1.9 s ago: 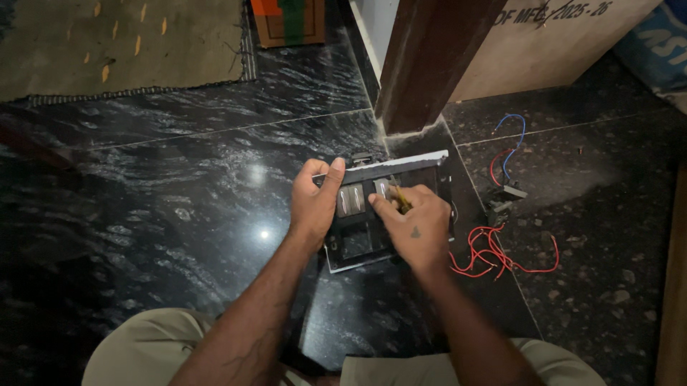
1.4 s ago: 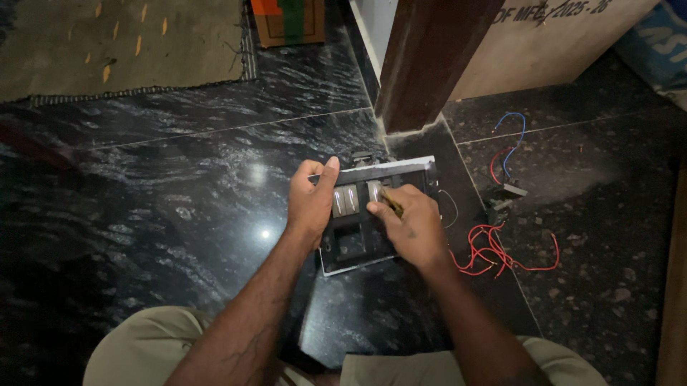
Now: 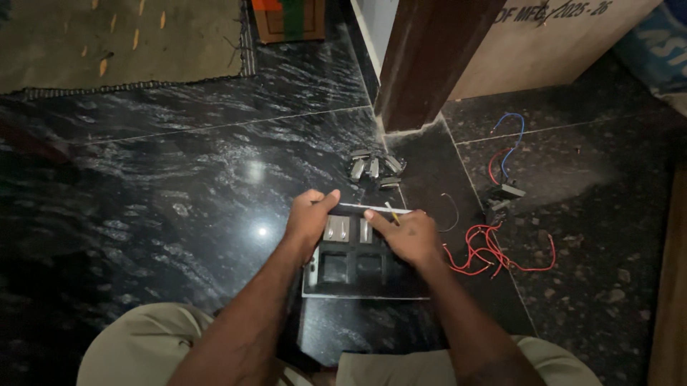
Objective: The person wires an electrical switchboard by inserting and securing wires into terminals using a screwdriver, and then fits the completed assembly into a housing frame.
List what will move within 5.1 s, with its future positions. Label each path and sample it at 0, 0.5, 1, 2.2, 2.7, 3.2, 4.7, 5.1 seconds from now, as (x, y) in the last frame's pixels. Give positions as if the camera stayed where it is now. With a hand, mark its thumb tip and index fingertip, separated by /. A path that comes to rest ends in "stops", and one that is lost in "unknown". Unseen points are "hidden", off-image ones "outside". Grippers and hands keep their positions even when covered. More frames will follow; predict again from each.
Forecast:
yellow-handled screwdriver: (396, 219) (372, 162) (378, 190) (406, 194) (403, 203) (410, 202) (411, 210) (412, 209)
grey switch module: (357, 169) (357, 166) (357, 185) (342, 200) (356, 203) (365, 193) stops
left hand: (337, 191)/(335, 205) (336, 198)/(328, 213) (331, 169)/(327, 184) (340, 173)/(353, 191) (361, 195)/(373, 181) (365, 195)/(368, 178) (364, 185)/(370, 176) (367, 186)/(372, 176)
right hand: (368, 214)/(387, 229) (351, 182)/(371, 152) (360, 203)/(358, 171) (406, 195)/(399, 196) (399, 203)/(399, 199) (401, 202)/(404, 196) (410, 200)/(415, 219) (405, 213)/(412, 206)

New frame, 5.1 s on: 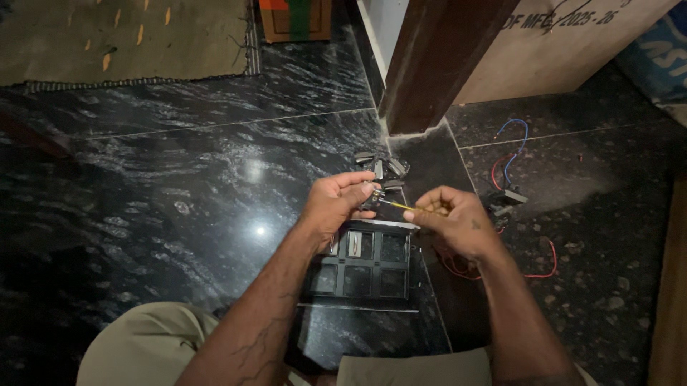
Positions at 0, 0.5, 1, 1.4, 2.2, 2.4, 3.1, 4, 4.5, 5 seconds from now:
black switchboard frame: (359, 265) (359, 265) (359, 265) (359, 265) (359, 265) (359, 265) (359, 265) (371, 261) (369, 244) (368, 239)
yellow-handled screwdriver: (414, 211) (415, 213) (412, 209) (412, 212) (412, 213) (410, 213) (406, 211) (420, 212) (397, 224) (399, 218)
grey switch module: (371, 197) (372, 198) (368, 196) (369, 197) (368, 198) (367, 199) (378, 209) (394, 212) (374, 221) (374, 217)
left hand: (369, 187)/(374, 177) (369, 188)/(374, 178) (366, 185)/(371, 176) (366, 186)/(371, 178) (363, 187)/(369, 179) (364, 187)/(369, 179) (384, 194)/(365, 198) (363, 212)/(351, 219) (363, 196)/(353, 208) (357, 191)/(349, 201)
right hand: (407, 215)/(414, 208) (413, 216)/(415, 208) (413, 200)/(413, 215) (406, 215)/(408, 215) (401, 213)/(401, 216) (401, 213)/(403, 217) (376, 231)/(387, 210) (391, 226)/(393, 217) (370, 236)/(385, 229) (371, 231)/(389, 223)

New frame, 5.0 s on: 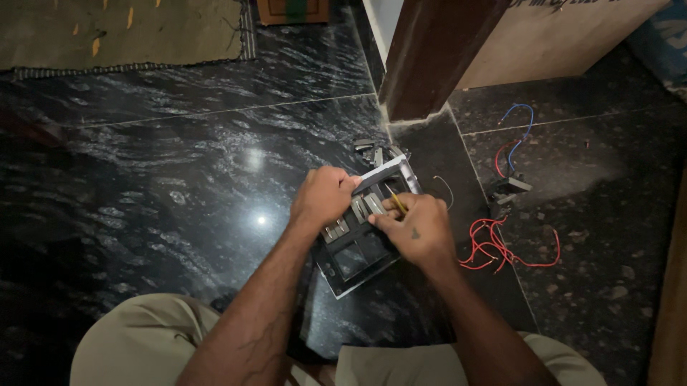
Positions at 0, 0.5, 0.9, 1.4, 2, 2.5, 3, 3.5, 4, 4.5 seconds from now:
black switchboard frame: (369, 227) (371, 227) (369, 225) (370, 236) (365, 252) (371, 240) (379, 223) (442, 226) (433, 237) (419, 242)
yellow-handled screwdriver: (400, 206) (398, 207) (404, 204) (400, 219) (395, 227) (407, 219) (413, 207) (387, 252) (375, 261) (366, 270)
grey switch module: (375, 205) (372, 204) (370, 203) (373, 216) (371, 230) (377, 221) (382, 208) (395, 210) (412, 213) (389, 222)
left hand: (358, 178)/(350, 188) (361, 179)/(354, 188) (358, 178)/(348, 187) (368, 190)/(361, 195) (369, 204)/(358, 210) (363, 220)/(352, 207) (371, 195)/(358, 189) (360, 149)/(367, 171) (372, 164)/(383, 183) (336, 139)/(349, 149)
right hand: (372, 219)/(390, 210) (369, 216)/(386, 206) (369, 218)/(387, 208) (368, 239)/(389, 231) (371, 246)/(402, 245) (381, 237)/(403, 240) (381, 226)/(411, 232) (427, 242)/(386, 220) (420, 212)/(397, 225) (403, 213)/(377, 235)

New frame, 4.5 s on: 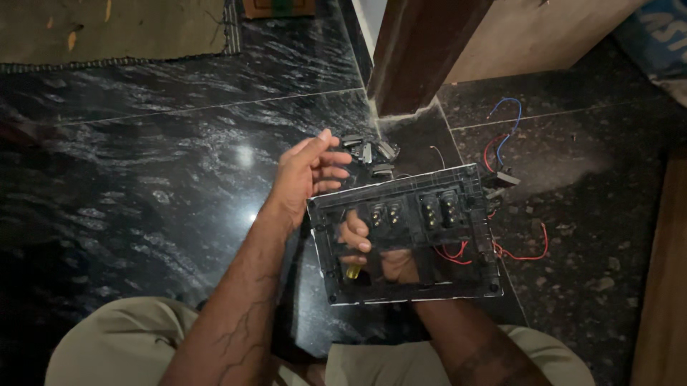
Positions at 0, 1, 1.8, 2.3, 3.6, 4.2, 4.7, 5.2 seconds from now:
black switchboard frame: (406, 236) (347, 254) (347, 266) (321, 254) (330, 251) (334, 262) (327, 259) (327, 259)
yellow-handled screwdriver: (354, 266) (365, 222) (368, 145) (388, 234) (406, 227) (392, 237) (400, 240) (385, 234)
grey switch module: (377, 217) (341, 228) (344, 251) (322, 229) (336, 224) (334, 243) stops
grey switch module: (367, 153) (367, 153) (357, 150) (370, 189) (386, 194) (379, 201) (392, 193) (378, 193)
left hand: (322, 134)/(336, 144) (346, 206)/(323, 189) (356, 235)/(332, 234) (338, 198)/(320, 213) (354, 192)/(338, 219) (350, 219)/(333, 227) (383, 201)/(403, 175) (374, 185)/(385, 188)
right hand: (391, 208)/(366, 230) (345, 221)/(362, 240) (350, 158)/(369, 151) (387, 189)/(356, 184) (406, 175)/(382, 175) (396, 183)/(368, 182) (398, 187)/(381, 192) (390, 186)/(376, 192)

